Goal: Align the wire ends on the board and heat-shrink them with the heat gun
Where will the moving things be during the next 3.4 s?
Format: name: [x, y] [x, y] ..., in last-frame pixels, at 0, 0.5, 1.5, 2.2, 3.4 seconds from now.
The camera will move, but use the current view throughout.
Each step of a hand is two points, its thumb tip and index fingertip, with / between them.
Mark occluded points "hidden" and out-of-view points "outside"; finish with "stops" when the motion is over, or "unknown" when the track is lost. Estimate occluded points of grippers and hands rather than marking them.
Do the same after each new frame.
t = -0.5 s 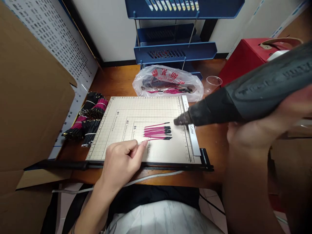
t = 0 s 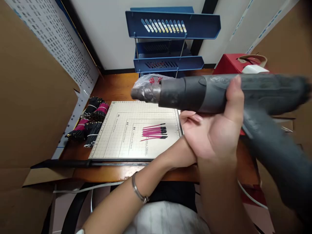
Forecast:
black heat gun: [236, 98] [208, 94] [238, 93] [219, 107] [219, 107]
bunch of short pink wires with black tips: [154, 132] [154, 132] [160, 136] [158, 137] [159, 139]
right hand: [239, 72]/[213, 83] [232, 89]/[214, 92] [233, 94]/[193, 106] [163, 147]/[166, 152] [165, 143]/[166, 146]

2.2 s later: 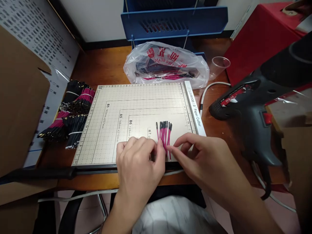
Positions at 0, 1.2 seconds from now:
left hand: [160, 141]/[155, 158] [158, 144]/[157, 148]
right hand: [171, 148]/[175, 154] [173, 141]/[173, 144]

